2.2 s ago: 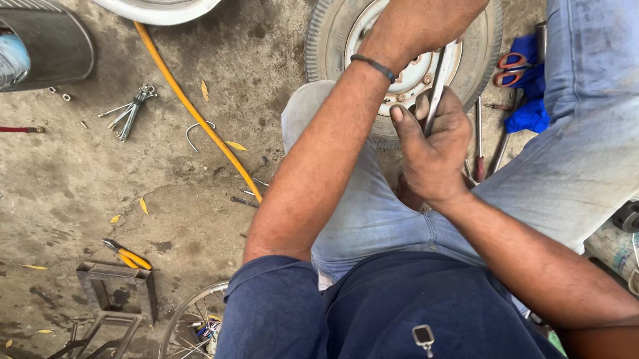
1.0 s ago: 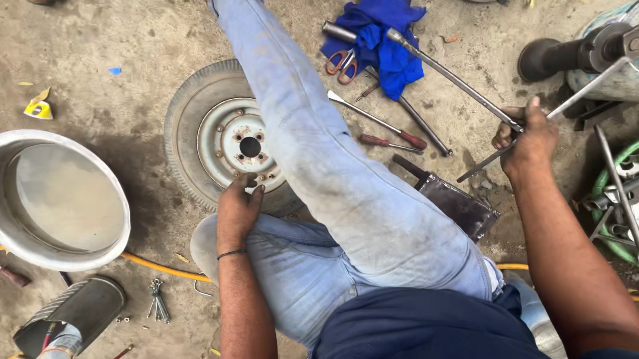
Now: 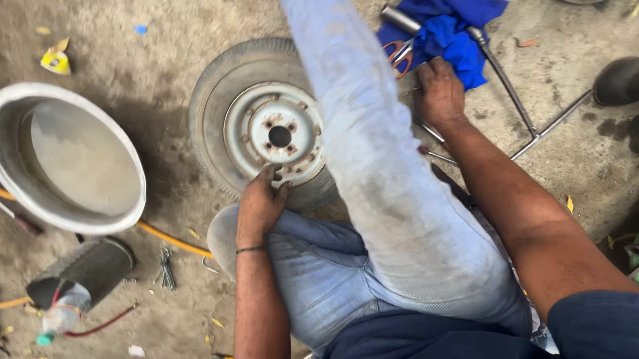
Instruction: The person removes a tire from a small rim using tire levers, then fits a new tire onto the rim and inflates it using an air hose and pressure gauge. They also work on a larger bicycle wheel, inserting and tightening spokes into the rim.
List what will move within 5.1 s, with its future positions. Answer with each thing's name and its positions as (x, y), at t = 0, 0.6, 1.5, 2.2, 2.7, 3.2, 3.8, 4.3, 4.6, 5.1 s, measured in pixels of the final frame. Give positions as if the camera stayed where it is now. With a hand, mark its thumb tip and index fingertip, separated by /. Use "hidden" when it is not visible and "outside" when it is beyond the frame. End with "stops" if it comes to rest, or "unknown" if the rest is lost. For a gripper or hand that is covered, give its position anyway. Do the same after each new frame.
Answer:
left hand: (292, 180)/(282, 159) (301, 148)/(296, 136) (241, 138)/(242, 132) (230, 135)/(236, 135) (232, 134)/(236, 136) (236, 130)/(238, 131) (250, 131)/(253, 130) (255, 128)/(257, 127) (249, 129)/(253, 130) (341, 300)/(359, 273)
right hand: (426, 87)/(427, 71) (444, 86)/(441, 74) (499, 29)/(507, 33) (276, 145)/(273, 140) (272, 141)/(274, 133) (265, 146)/(264, 141) (276, 145)/(280, 131) (280, 144)/(280, 125) (278, 142)/(280, 125) (274, 137)/(266, 118)

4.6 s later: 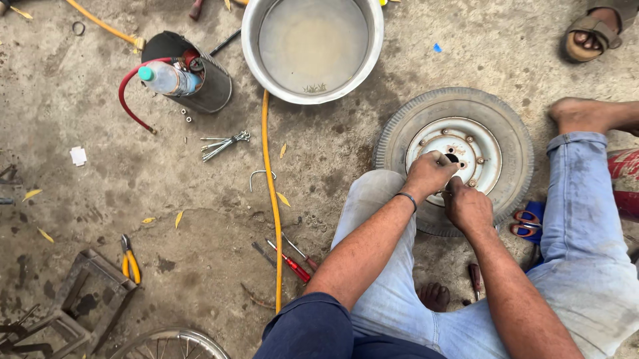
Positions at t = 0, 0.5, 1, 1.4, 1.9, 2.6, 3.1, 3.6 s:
left hand: (459, 167)/(448, 168) (533, 344)/(573, 342) outside (482, 198)/(480, 187) (463, 172)/(456, 169) (465, 176)/(459, 174) (469, 172)/(444, 169) (469, 164)/(438, 170)
right hand: (444, 191)/(456, 185) (444, 185)/(455, 172) (441, 185)/(456, 183) (448, 192)/(454, 181) (457, 182)/(465, 171) (457, 182)/(461, 179) (452, 185)/(457, 177) (447, 186)/(454, 178)

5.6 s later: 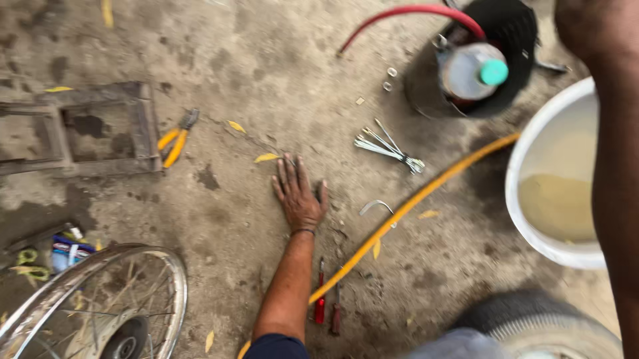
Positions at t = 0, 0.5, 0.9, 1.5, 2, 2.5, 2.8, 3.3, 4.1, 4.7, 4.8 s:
yellow air hose: (409, 204) outside outside outside outside outside outside outside outside outside outside
left hand: (324, 175)/(294, 151) (317, 167)/(293, 141) (507, 332)/(514, 315) outside outside outside outside outside outside outside outside
right hand: (557, 18)/(564, 12) outside outside outside outside outside outside outside outside outside outside

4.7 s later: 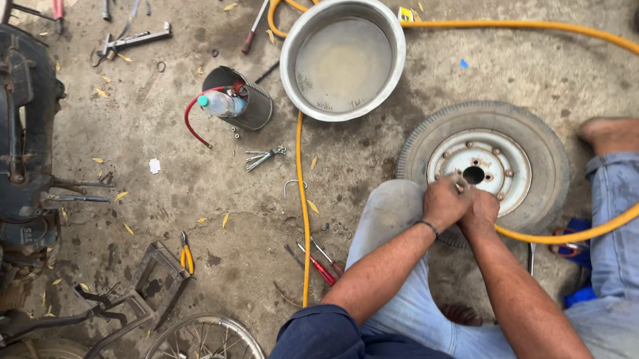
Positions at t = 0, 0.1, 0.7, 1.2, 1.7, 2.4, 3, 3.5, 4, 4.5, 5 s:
yellow air hose: (594, 232) (589, 236) (594, 235) (578, 247) (579, 238) (584, 238) (588, 227) (595, 237) (598, 232) (601, 238) (627, 207)
left hand: (472, 187)/(468, 183) (471, 182)/(469, 178) (478, 189)/(474, 188) (479, 192)/(477, 188) (476, 193)/(473, 187) (476, 194)/(475, 188) (476, 191)/(472, 187) (478, 194)/(474, 188) (476, 194)/(472, 189) (282, 108)/(277, 100) (251, 118)/(248, 116)

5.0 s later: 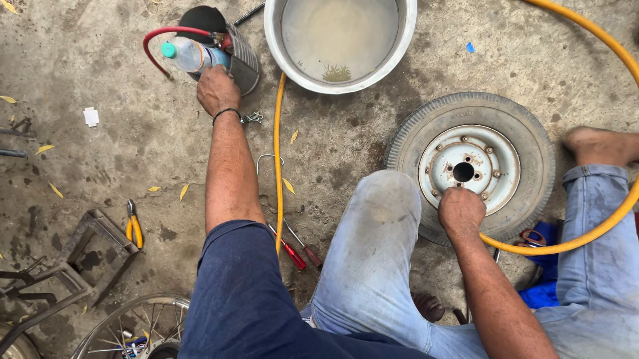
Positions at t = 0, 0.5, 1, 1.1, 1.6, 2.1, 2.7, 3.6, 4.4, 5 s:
yellow air hose: (604, 228) (553, 233) outside outside outside outside outside outside outside outside
red pressure gauge with hose: (165, 31) (216, 56) (229, 48) (210, 37) (369, 94) (424, 203) (404, 167) (398, 149) (434, 224) (443, 192)
ribbed metal can holding a bottle: (224, 52) (262, 79) stops
left hand: (228, 76)/(224, 73) (183, 25)/(186, 36) (201, 33)/(206, 24) (176, 15)/(185, 8) (368, 125)/(384, 125) (448, 223)/(461, 215) (384, 158)/(381, 169) (399, 127)/(395, 120) (459, 201)/(464, 209) (454, 150)/(488, 183)
right hand: (453, 199)/(453, 201) (457, 192)/(459, 198) (462, 202)/(465, 204) (464, 201)/(468, 204) (466, 203)/(465, 206) (466, 204)/(468, 205) (469, 204)/(467, 206) (470, 203)/(467, 206) (516, 207)/(499, 209) (468, 189)/(474, 191)

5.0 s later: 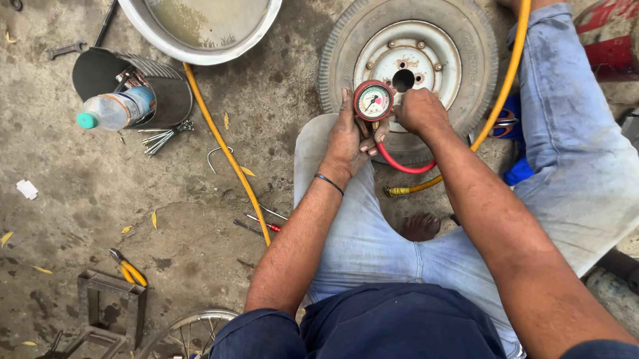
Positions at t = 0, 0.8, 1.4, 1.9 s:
yellow air hose: (511, 75) (511, 75) outside (567, 9)
red pressure gauge with hose: (375, 125) (354, 137) (337, 182) (330, 187)
left hand: (343, 88)/(393, 104) (316, 116)/(349, 119) (335, 161)/(336, 154) (322, 159)/(326, 156)
right hand: (401, 107)/(409, 105) (409, 158)/(420, 166) (401, 208)/(399, 204) (416, 235)/(417, 225)

